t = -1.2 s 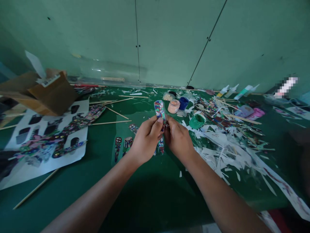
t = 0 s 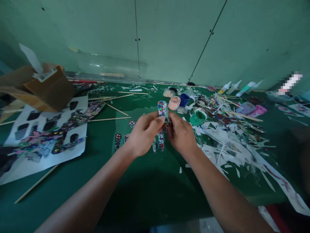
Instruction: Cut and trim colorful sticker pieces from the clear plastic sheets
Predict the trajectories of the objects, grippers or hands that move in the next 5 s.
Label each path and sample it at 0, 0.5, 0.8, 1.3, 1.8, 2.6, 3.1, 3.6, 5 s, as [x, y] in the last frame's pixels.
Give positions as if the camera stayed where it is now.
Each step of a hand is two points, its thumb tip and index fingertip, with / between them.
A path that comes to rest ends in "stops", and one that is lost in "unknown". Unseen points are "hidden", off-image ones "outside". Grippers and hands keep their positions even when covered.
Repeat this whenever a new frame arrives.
colorful tapered sticker piece: [163, 115] [162, 113] [161, 114] [167, 118] [169, 121] [160, 113] [162, 115] [163, 116] [164, 117]
left hand: [165, 116]/[159, 129] [164, 113]/[160, 128] [165, 114]/[162, 128] [170, 118]/[166, 134] [170, 119]/[166, 134] [162, 113]/[159, 126] [165, 113]/[162, 127] [166, 116]/[163, 131] [166, 116]/[162, 132]
right hand: [169, 122]/[161, 111] [165, 125]/[159, 119] [167, 123]/[161, 110] [169, 120]/[166, 107] [181, 112]/[174, 105] [165, 124]/[158, 114] [166, 121]/[162, 109] [170, 121]/[164, 110] [168, 122]/[162, 114]

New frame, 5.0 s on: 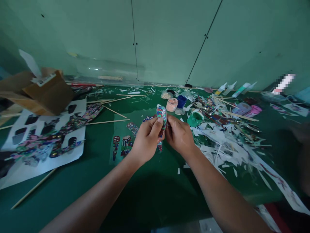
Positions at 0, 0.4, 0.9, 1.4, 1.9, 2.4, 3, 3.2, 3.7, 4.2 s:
colorful tapered sticker piece: [161, 118] [165, 120] [167, 122] [165, 121] [162, 132] [164, 133] [162, 132] [161, 131] [164, 130] [158, 127]
left hand: [163, 117]/[159, 134] [167, 120]/[164, 136] [169, 123]/[168, 138] [167, 120]/[162, 135] [163, 118]/[157, 129] [167, 119]/[163, 132] [169, 118]/[167, 132] [167, 118]/[163, 131] [169, 120]/[159, 132] [158, 114]/[152, 127]
right hand: [166, 124]/[160, 116] [168, 121]/[163, 113] [172, 120]/[166, 107] [173, 115]/[166, 116] [166, 119]/[169, 127] [167, 122]/[159, 114] [167, 121]/[160, 115] [166, 121]/[160, 114] [173, 117]/[164, 116] [163, 119]/[164, 125]

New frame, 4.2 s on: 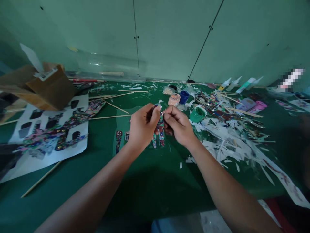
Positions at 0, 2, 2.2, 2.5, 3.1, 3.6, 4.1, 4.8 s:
colorful tapered sticker piece: [160, 121] hidden [131, 92] [98, 105] hidden hidden hidden hidden
slim dark red craft knife: hidden [177, 135] [159, 138] [199, 144] [199, 157] [197, 151] [198, 152] [157, 170]
clear plastic sheet with colorful stickers: [139, 130] [139, 130] [141, 134] [162, 100] [160, 119] [155, 130] [149, 133] [151, 129]
right hand: [166, 112]/[167, 119] [166, 135]/[178, 143] [153, 142]/[160, 144] [184, 110]/[188, 112] [187, 131]/[187, 132] [185, 145]/[184, 148] [193, 150]/[185, 145] [158, 177]/[154, 171]

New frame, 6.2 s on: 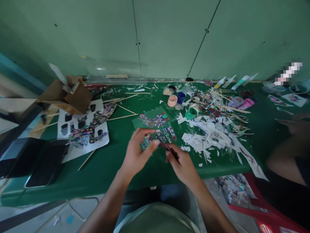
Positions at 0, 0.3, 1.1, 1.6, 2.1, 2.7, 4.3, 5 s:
slim dark red craft knife: [170, 151] [174, 156] [209, 154] [201, 154] [202, 155] [200, 155] [219, 151] [160, 157]
left hand: [155, 140]/[155, 132] [169, 147]/[168, 149] [199, 145]/[206, 142] [196, 149]/[192, 149] [195, 149]/[192, 156] [194, 148]/[192, 155] [190, 135]/[190, 138] [149, 155]/[150, 154]
right hand: [167, 151]/[163, 147] [172, 157]/[165, 151] [211, 160]/[207, 147] [206, 160]/[200, 149] [206, 160]/[201, 149] [204, 160]/[200, 149] [213, 151]/[207, 145] [162, 162]/[160, 154]

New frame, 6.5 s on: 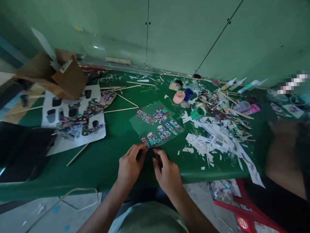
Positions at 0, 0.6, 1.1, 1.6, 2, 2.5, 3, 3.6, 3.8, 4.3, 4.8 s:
slim dark red craft knife: [155, 154] [155, 157] [153, 157] [155, 154] [155, 153] [159, 149] stops
clear plastic sheet with colorful stickers: [156, 126] [157, 127] [153, 125] [151, 122] [152, 123] [160, 123] [159, 122] [158, 123] [161, 124] stops
left hand: [144, 151]/[146, 149] [143, 152]/[147, 153] [142, 151]/[146, 153] [144, 151]/[147, 149] [145, 148]/[149, 148] [152, 147]/[154, 150] [152, 149]/[155, 152] [152, 150]/[156, 154] [152, 151]/[156, 155] [152, 152]/[156, 155] [155, 153]/[158, 154]
right hand: [156, 160]/[153, 153] [155, 161]/[152, 155] [155, 160]/[151, 154] [156, 158]/[153, 149] [156, 157]/[153, 148] [162, 156]/[159, 146] [162, 157]/[159, 146] [161, 155]/[158, 146] [161, 155]/[157, 147] [161, 154]/[156, 146] [159, 154]/[155, 142]

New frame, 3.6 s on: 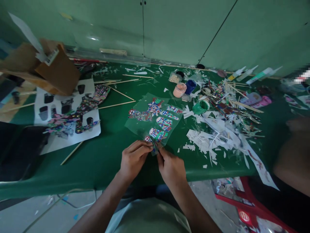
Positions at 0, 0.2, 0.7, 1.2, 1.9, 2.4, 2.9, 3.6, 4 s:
slim dark red craft knife: [156, 147] [156, 149] [157, 148] [157, 148] [159, 153] [162, 153] [161, 151] [155, 150] [151, 146]
clear plastic sheet with colorful stickers: [155, 119] [158, 120] [159, 121] [159, 122] [161, 124] [158, 125] [158, 125] [146, 119] [146, 119]
narrow sticker with clear plastic border: hidden hidden hidden hidden [157, 152] [157, 153] [156, 153] [149, 146] [138, 137]
left hand: [149, 148]/[153, 152] [149, 149]/[153, 153] [149, 151]/[153, 154] [152, 152]/[155, 153] [149, 147]/[154, 149] [150, 147]/[154, 149] [152, 144]/[152, 148] [146, 139]/[145, 143] [144, 135]/[141, 137]
right hand: [159, 152]/[156, 143] [159, 152]/[156, 144] [159, 152]/[155, 143] [158, 151]/[153, 139] [162, 158]/[157, 144] [159, 153]/[154, 142] [157, 149]/[150, 144] [155, 151]/[151, 143] [152, 148]/[149, 145]

